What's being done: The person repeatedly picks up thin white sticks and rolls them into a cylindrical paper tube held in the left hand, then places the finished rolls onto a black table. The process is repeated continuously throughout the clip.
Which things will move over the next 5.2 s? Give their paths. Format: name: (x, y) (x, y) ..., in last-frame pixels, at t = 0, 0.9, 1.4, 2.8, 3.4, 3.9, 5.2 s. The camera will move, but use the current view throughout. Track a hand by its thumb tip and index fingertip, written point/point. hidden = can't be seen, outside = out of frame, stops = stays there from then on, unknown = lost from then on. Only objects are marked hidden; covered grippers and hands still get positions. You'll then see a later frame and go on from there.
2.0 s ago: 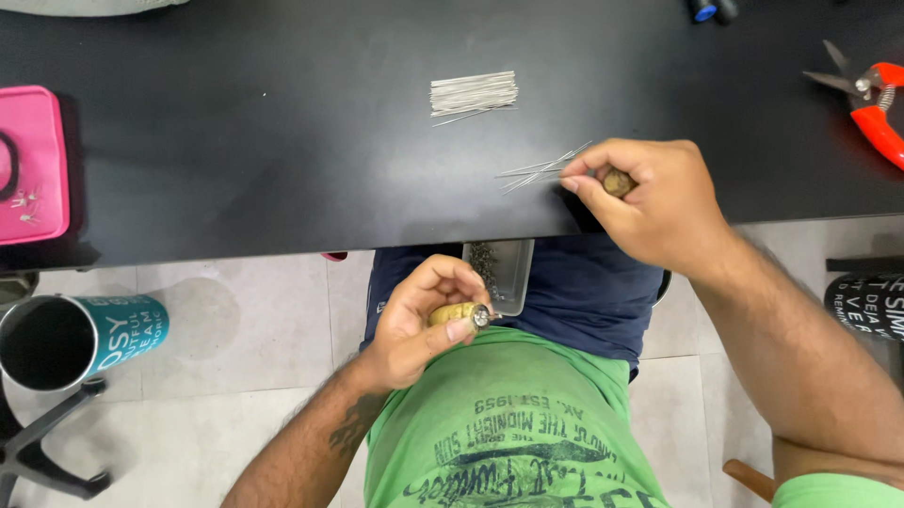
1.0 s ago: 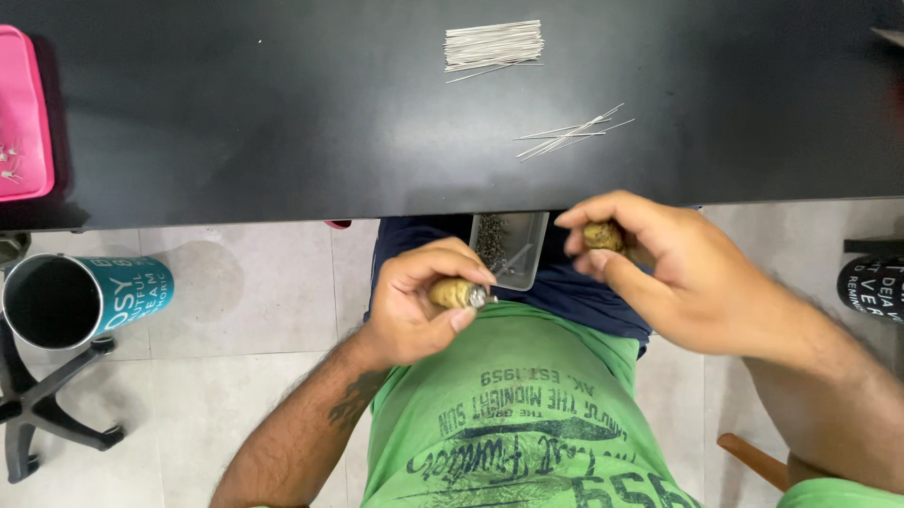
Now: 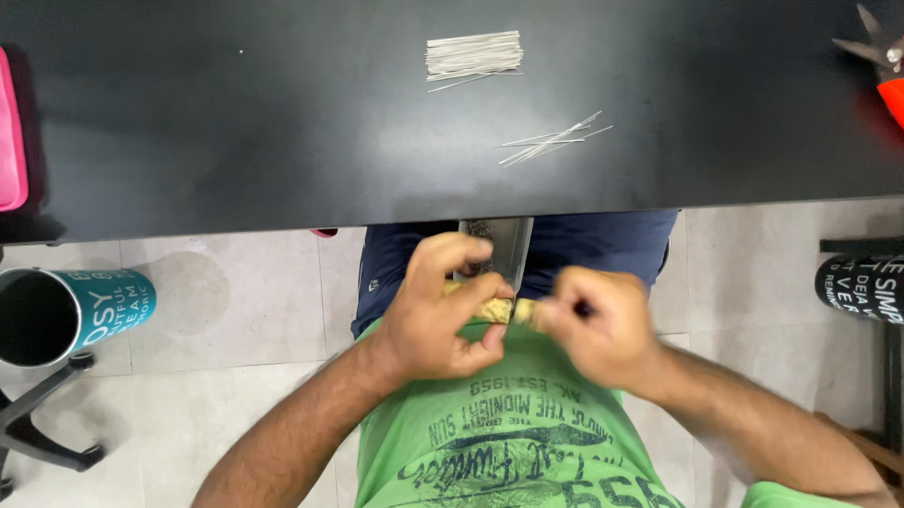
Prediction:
wooden handle with metal pin: (489, 308) hidden hidden hidden (476, 308) (462, 329) (473, 305)
wooden winding handle: (534, 313) (524, 292) (524, 286) (621, 212) (596, 124) hidden (559, 296)
thin white wire: hidden hidden hidden hidden hidden (526, 299) (512, 276)
left hand: (504, 320)/(502, 288) (486, 291)/(501, 275) (488, 282)/(504, 267) (494, 273)/(490, 249) (493, 317)/(497, 264) (466, 342)/(493, 289) (503, 317)/(500, 284)
right hand: (530, 304)/(565, 324) (508, 337)/(520, 268) (513, 318)/(524, 269) (588, 220)/(575, 196) (565, 137)/(562, 126) (564, 278)/(556, 269) (555, 320)/(574, 294)

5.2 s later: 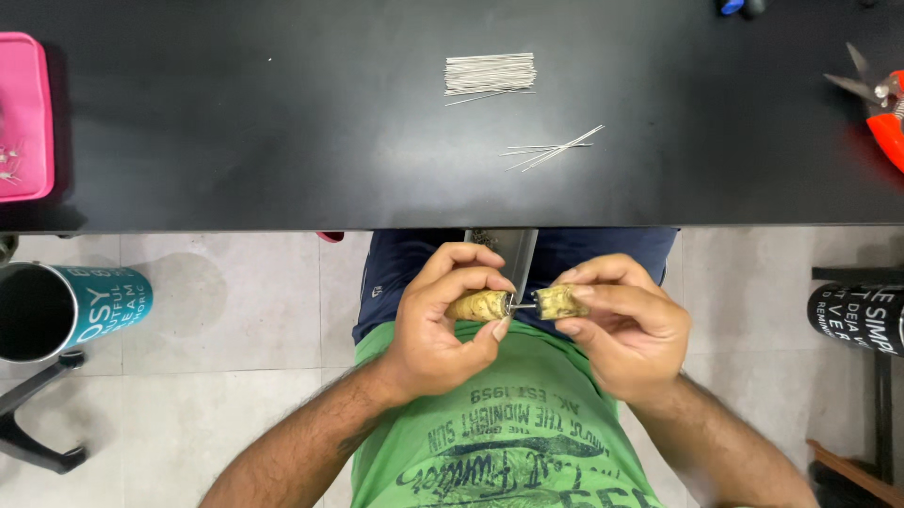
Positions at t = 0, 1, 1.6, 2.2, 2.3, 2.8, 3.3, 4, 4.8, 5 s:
wooden handle with metal pin: (479, 306) (505, 315) (502, 306) hidden hidden hidden (500, 301) (473, 303) (473, 340) (472, 338)
wooden winding handle: (561, 302) (549, 318) (538, 312) (534, 298) (530, 295) (530, 292) (572, 264) hidden hidden hidden
thin white wire: (517, 279) hidden (510, 291) (510, 303) (510, 305) hidden hidden hidden hidden hidden
thin white wire: hidden hidden hidden hidden hidden hidden hidden (529, 157) (536, 318) (514, 334)
left hand: (507, 318)/(506, 286) (514, 324)/(511, 324) (508, 312)/(534, 294) (499, 293)/(513, 279) (499, 289)/(510, 275) (489, 280)/(517, 269) (516, 302)/(513, 272) (494, 306)/(500, 278) (487, 360)/(502, 331) (485, 354)/(503, 329)
right hand: (556, 324)/(575, 300) (550, 274)/(573, 349) (544, 280)/(554, 331) (518, 331)/(521, 267) (532, 306)/(537, 286) (525, 305)/(532, 277) (573, 268)/(564, 242) (572, 158)/(567, 153) (570, 307)/(545, 322) (563, 300)/(539, 319)

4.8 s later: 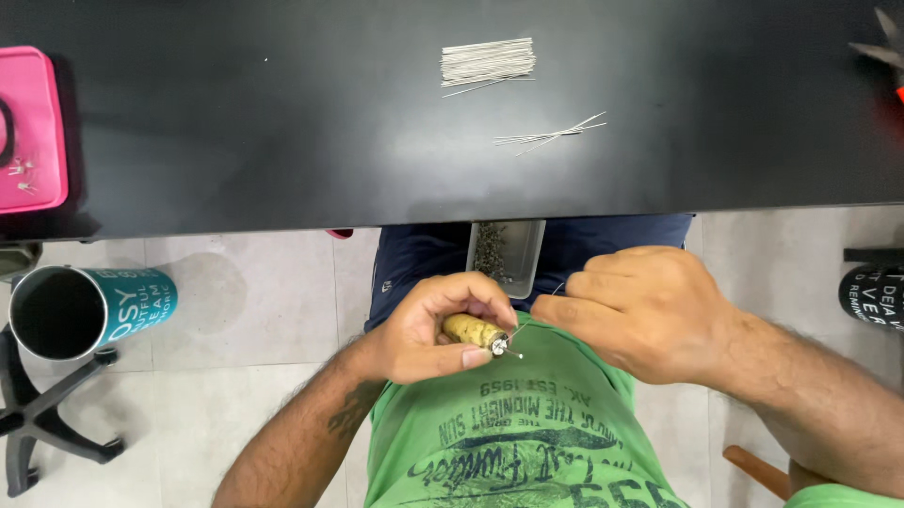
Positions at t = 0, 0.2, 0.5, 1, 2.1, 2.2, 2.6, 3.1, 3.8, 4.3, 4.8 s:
wooden handle with metal pin: (475, 332) (475, 329) (466, 302) (479, 300) (494, 298) (495, 298) hidden hidden (496, 296) (486, 300) (478, 303)
wooden winding handle: hidden hidden (589, 256) (558, 295) (535, 302) (539, 303) (531, 288) (536, 290) (533, 286) (618, 229) (585, 129)
thin white wire: (537, 309) (517, 325) (510, 270) (518, 270) hidden hidden hidden hidden hidden hidden hidden
left hand: (488, 352)/(505, 323) (488, 346)/(506, 320) (487, 313)/(496, 288) (507, 313)/(508, 284) (492, 287)/(534, 261) (500, 300)/(531, 282) (489, 281)/(529, 251) (498, 285)/(534, 256) (510, 289)/(513, 244) (497, 272)/(503, 243) (504, 308)/(508, 278)
right hand: (571, 298)/(547, 313) (566, 290)/(542, 309) (583, 271)/(554, 252) (557, 314)/(570, 284) (534, 297)/(546, 297) (543, 275)/(562, 327) (534, 287)/(538, 294) (543, 264)/(551, 316) (530, 284)/(532, 279) (593, 239)/(570, 221) (577, 144)/(571, 143)

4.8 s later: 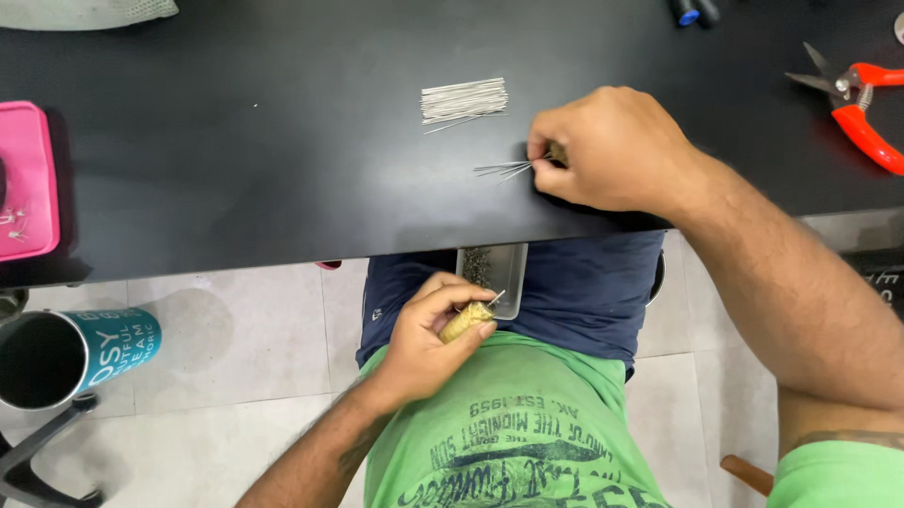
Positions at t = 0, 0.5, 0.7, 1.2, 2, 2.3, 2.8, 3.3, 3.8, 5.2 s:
wooden handle with metal pin: (466, 320) (449, 332) (461, 357) (462, 346) (471, 323) (486, 328) hidden hidden hidden (484, 322)
wooden winding handle: (557, 152) (606, 206) (600, 231) (586, 294) (543, 317) (532, 334) (526, 324) (521, 308) (518, 306) (556, 287)
thin white wire: hidden hidden (516, 340) (517, 315) (505, 291) (504, 299) (503, 312) (502, 325) hidden hidden
left hand: (492, 324)/(493, 295) (461, 337)/(469, 300) (471, 375)/(494, 337) (477, 364)/(493, 337) (496, 335)/(498, 307) (505, 341)/(503, 307) (491, 326)/(508, 303) (483, 308)/(499, 293) (483, 302)/(499, 287) (506, 318)/(503, 300)
right hand: (550, 166)/(545, 165) (560, 202)/(557, 206) (540, 321)/(536, 321) (539, 323)/(536, 287) (551, 333)/(561, 307) (536, 355)/(542, 326) (509, 360)/(521, 309) (512, 340)/(518, 289) (515, 327)/(522, 293) (537, 299)/(525, 281)

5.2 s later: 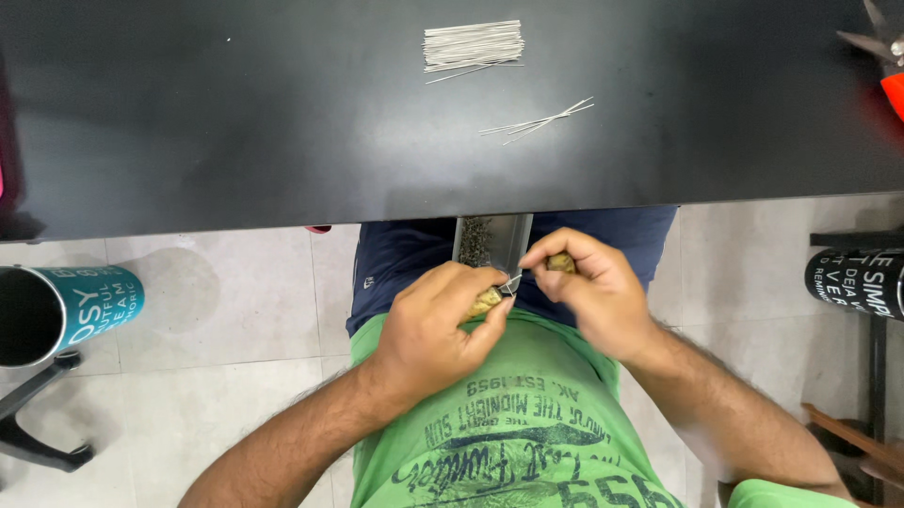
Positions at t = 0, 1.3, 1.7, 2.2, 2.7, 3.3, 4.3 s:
wooden handle with metal pin: (484, 301) (456, 301) (466, 340) (459, 316) (461, 297) (496, 313) hidden
wooden winding handle: (561, 264) (613, 132) (607, 181) (599, 243) (545, 286) (536, 314) (523, 281)
thin white wire: hidden hidden (521, 328) (513, 295) (506, 263) hidden (504, 309)
left hand: (508, 297)/(506, 277) (463, 304)/(473, 273) (483, 367)/(502, 326) (477, 332)/(490, 306) (491, 307)/(490, 278) (502, 320)/(500, 294) (493, 277)/(500, 263)
right hand: (540, 276)/(528, 257) (562, 132)/(567, 135) (546, 305)/(546, 303) (562, 277)/(548, 233) (540, 309)/(558, 280) (545, 287)/(565, 329) (529, 292)/(532, 269)

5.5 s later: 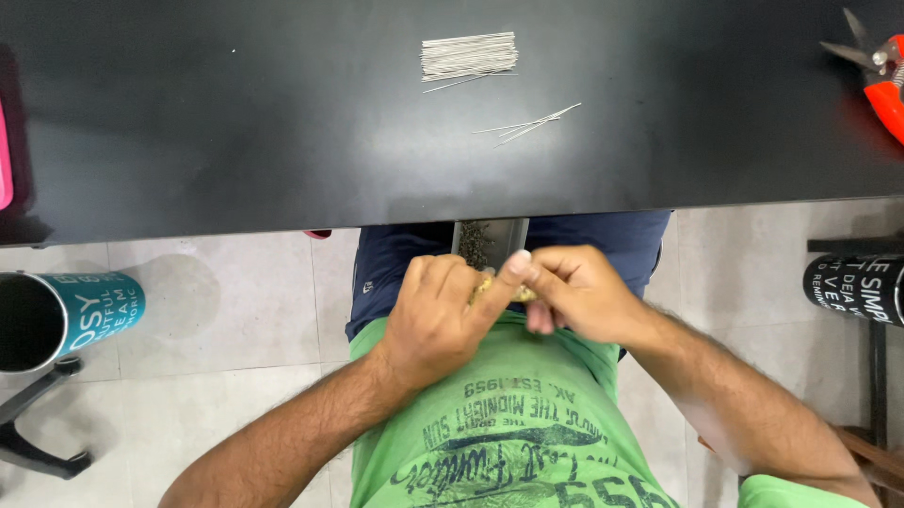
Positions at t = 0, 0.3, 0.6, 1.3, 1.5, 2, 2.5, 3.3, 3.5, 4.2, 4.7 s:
wooden handle with metal pin: (484, 284) (489, 296) (480, 297) (461, 301) (451, 300) (465, 339) (460, 320) (472, 305) (481, 309) hidden hidden
wooden winding handle: (524, 292) (555, 259) (609, 225) (582, 116) (600, 129) (597, 194) (593, 262) (545, 302) (526, 315) (517, 297) (519, 291)
thin white wire: hidden hidden hidden (510, 132) (522, 134) (516, 329) (504, 301) (507, 274) (504, 285) (495, 324) hidden
left hand: (487, 278)/(523, 258) (507, 296)/(501, 259) (483, 267)/(482, 248) (477, 311)/(477, 252) (461, 304)/(468, 270) (483, 362)/(501, 326) (479, 337)/(492, 311) (498, 318)/(501, 287) (506, 325)/(507, 291) (474, 291)/(509, 256) (481, 283)/(512, 248)
right hand: (520, 265)/(520, 298) (554, 267)/(549, 237) (580, 238)/(562, 223) (550, 129)/(547, 129) (551, 130)/(555, 133) (574, 292)/(541, 300) (539, 301)/(532, 247) (554, 314)/(561, 302) (545, 318)/(535, 323) (525, 311)/(530, 285) (521, 300)/(530, 286)

